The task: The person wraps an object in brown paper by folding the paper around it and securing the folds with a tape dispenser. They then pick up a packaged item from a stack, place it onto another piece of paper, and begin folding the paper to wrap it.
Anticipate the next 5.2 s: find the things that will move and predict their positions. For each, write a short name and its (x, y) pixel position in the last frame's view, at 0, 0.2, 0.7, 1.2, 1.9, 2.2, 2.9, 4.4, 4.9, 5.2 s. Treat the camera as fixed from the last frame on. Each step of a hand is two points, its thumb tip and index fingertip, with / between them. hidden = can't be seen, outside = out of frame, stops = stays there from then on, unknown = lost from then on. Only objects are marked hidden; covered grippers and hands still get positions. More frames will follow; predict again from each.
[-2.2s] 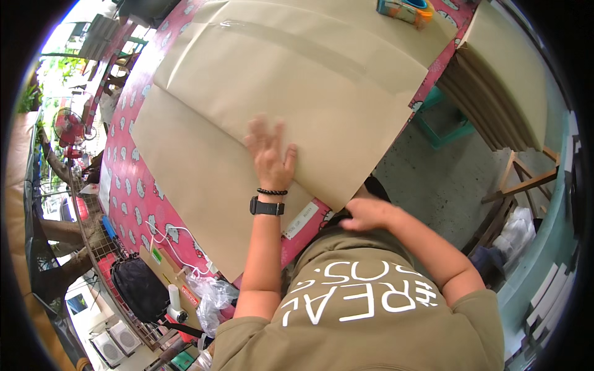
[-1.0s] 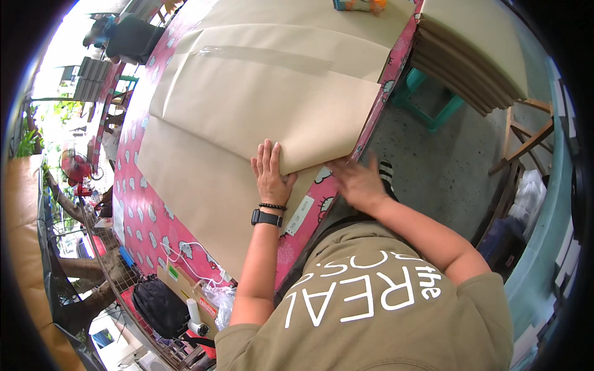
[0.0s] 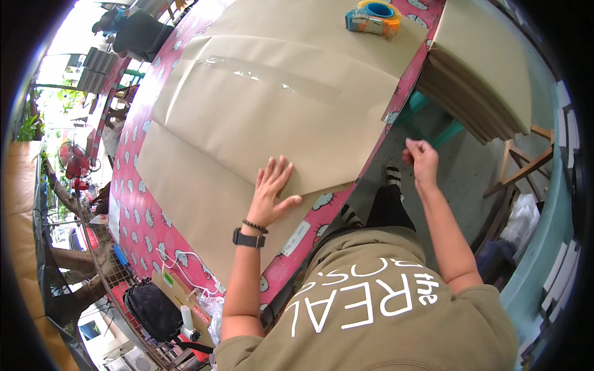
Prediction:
brown paper-wrapped package: (269, 106) (274, 100) (269, 88) (260, 89) (269, 94) (271, 92) (251, 133) (254, 150) (251, 142) (250, 151)
left hand: (300, 194)/(292, 165) (320, 113)/(307, 87) (321, 75)/(297, 62) (319, 81)/(288, 74) (333, 91)/(306, 83) (248, 171)/(230, 181) (282, 189)/(240, 210) (298, 181)/(257, 216) (297, 188)/(272, 202) (268, 236)/(256, 227)
right hand: (405, 142)/(405, 145) (398, 88)/(395, 73) (367, 112)/(353, 103) (380, 107)/(374, 110) (383, 145)/(390, 151) (355, 50)/(353, 55) (319, 138)/(300, 118) (346, 130)/(317, 117) (345, 174)/(328, 168) (330, 181)/(318, 167)

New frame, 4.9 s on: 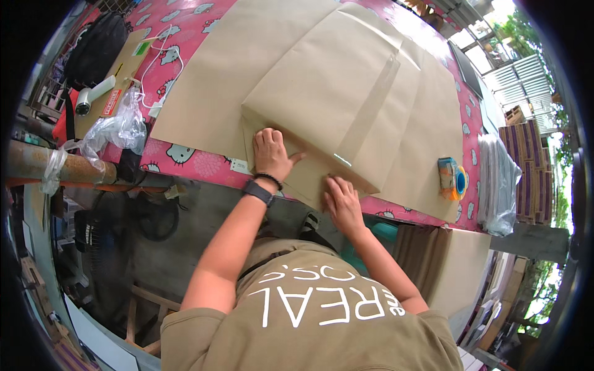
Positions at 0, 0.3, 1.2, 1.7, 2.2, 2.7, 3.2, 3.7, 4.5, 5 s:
brown paper-wrapped package: (336, 100) (329, 101) (335, 99) (325, 105) (332, 102) (329, 109) (340, 101) (338, 109) (352, 105) (346, 94)
blue and orange tape dispenser: (452, 179) (452, 179) (452, 179) (452, 179) (452, 179) (452, 179) (452, 179) (452, 179) (450, 173) (393, 134)
left hand: (298, 154)/(275, 134) (237, 141)/(244, 125) (273, 133)/(277, 129) (239, 156)/(255, 129) (269, 129)/(274, 127) (236, 147)/(249, 130) (276, 119)/(270, 115) (287, 125)/(260, 115) (323, 121)/(285, 102) (314, 115)/(285, 97)
right hand: (333, 194)/(333, 177) (320, 183)/(328, 168) (366, 206)/(367, 198) (314, 182)/(324, 168) (362, 201)/(367, 199) (321, 186)/(324, 172) (354, 168)/(360, 162) (346, 152)/(363, 154) (443, 181)/(460, 170) (417, 164)/(404, 102)

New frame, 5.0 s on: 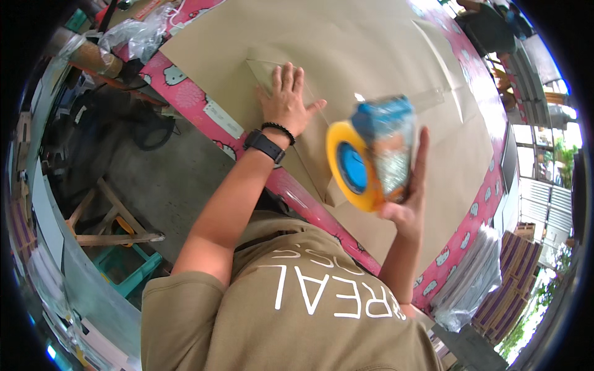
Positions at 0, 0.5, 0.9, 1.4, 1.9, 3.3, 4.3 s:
brown paper-wrapped package: (367, 97) (362, 92) (361, 85) (361, 85) (358, 70) (352, 106) (346, 83)
blue and orange tape dispenser: (371, 153) (337, 148) (336, 144) (328, 122) (332, 119) (385, 225) (353, 114)
left hand: (319, 99)/(299, 68) (286, 56)/(277, 39) (344, 100)/(333, 110) (291, 50)/(291, 51) (287, 48)/(272, 20) (338, 131)/(349, 113) (321, 172)/(315, 130)
right hand: (382, 205)/(414, 130) (344, 184)/(371, 134) (343, 178)/(366, 127) (333, 134)/(342, 95) (316, 98)/(328, 91) (374, 220)/(364, 202) (356, 127)/(391, 92)

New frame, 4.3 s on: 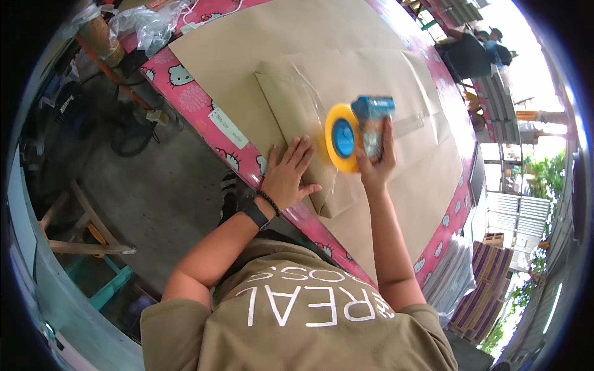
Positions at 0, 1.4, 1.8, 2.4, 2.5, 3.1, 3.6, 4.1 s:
brown paper-wrapped package: (348, 107) (364, 123) (359, 110) (346, 93) (347, 104) (345, 111) (339, 123) (340, 115)
blue and orange tape dispenser: (358, 134) (416, 252) stops
left hand: (317, 186)/(315, 147) (348, 203)/(363, 178) (331, 200)/(349, 187) (266, 73)/(255, 64) (259, 87)/(251, 78) (286, 54)/(284, 41) (203, 159)/(210, 156) unknown
right hand: (357, 147)/(388, 118) (414, 229)/(434, 226) (369, 79)/(380, 69) (403, 132)/(399, 136) (397, 153)/(393, 156) (361, 181)/(370, 179) (270, 235)/(276, 230) (311, 185)/(326, 185)

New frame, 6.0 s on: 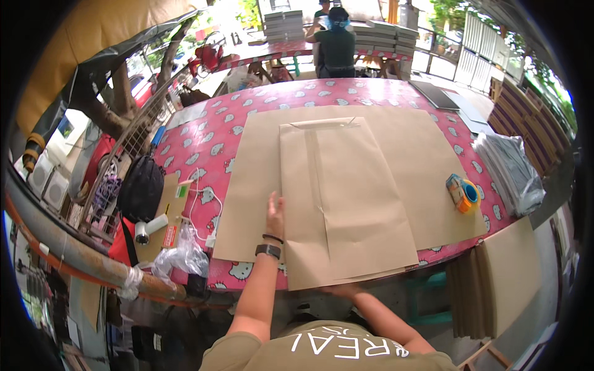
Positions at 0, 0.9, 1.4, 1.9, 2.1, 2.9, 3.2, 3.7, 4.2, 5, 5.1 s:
brown paper-wrapped package: (342, 193) (342, 185) (334, 185) (334, 186) (333, 185) (348, 189) (352, 187) (358, 189) (347, 196) (364, 178) (360, 181)
left hand: (291, 208)/(286, 197) (304, 250)/(315, 223) (306, 250)/(306, 216) (308, 247)/(299, 214) (305, 248)/(297, 215) (297, 239)/(313, 226) (298, 237)/(314, 230) (306, 244)/(316, 236) (312, 245)/(321, 223) (412, 226)/(406, 203) (405, 227)/(400, 204)
right hand: (317, 288)/(323, 265) (362, 252)/(369, 242) (336, 297)/(338, 294) (292, 267)/(306, 250) (293, 266)/(306, 250) (329, 264)/(334, 258) (325, 257)/(326, 253) (308, 242)/(305, 240) (390, 300)/(393, 299) (361, 261)/(375, 243) (355, 265)/(365, 246)

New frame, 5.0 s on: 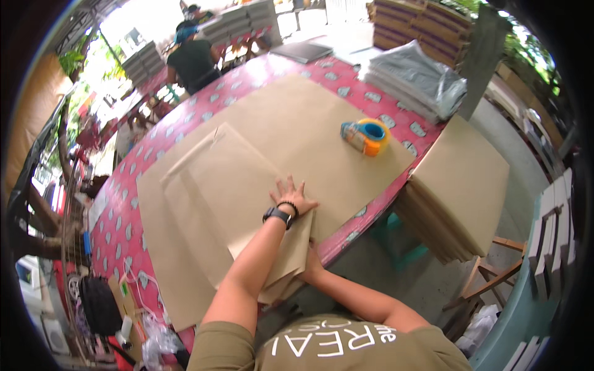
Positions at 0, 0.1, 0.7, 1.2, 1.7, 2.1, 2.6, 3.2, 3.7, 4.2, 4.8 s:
brown paper-wrapped package: (237, 195) (233, 202) (233, 203) (235, 201) (233, 208) (237, 209) (235, 211) (239, 214) (232, 221) (241, 238) (235, 233)
left hand: (320, 204)/(302, 182) (314, 208)/(298, 187) (303, 205)/(282, 178) (301, 208)/(291, 198) (297, 206)/(295, 181) (276, 230)/(256, 208) (282, 236)/(259, 213) (285, 235)/(260, 211) (192, 268)/(193, 269) (242, 221)/(227, 207) (267, 262)/(254, 241)
right hand: (289, 265)/(293, 241) (283, 275)/(283, 252) (298, 262)/(290, 250) (307, 248)/(297, 238) (317, 269)/(306, 263) (303, 214)/(301, 226) (296, 204)/(291, 213) (307, 297)/(306, 306) (302, 211)/(304, 212) (242, 222)/(230, 202) (293, 246)/(271, 232)

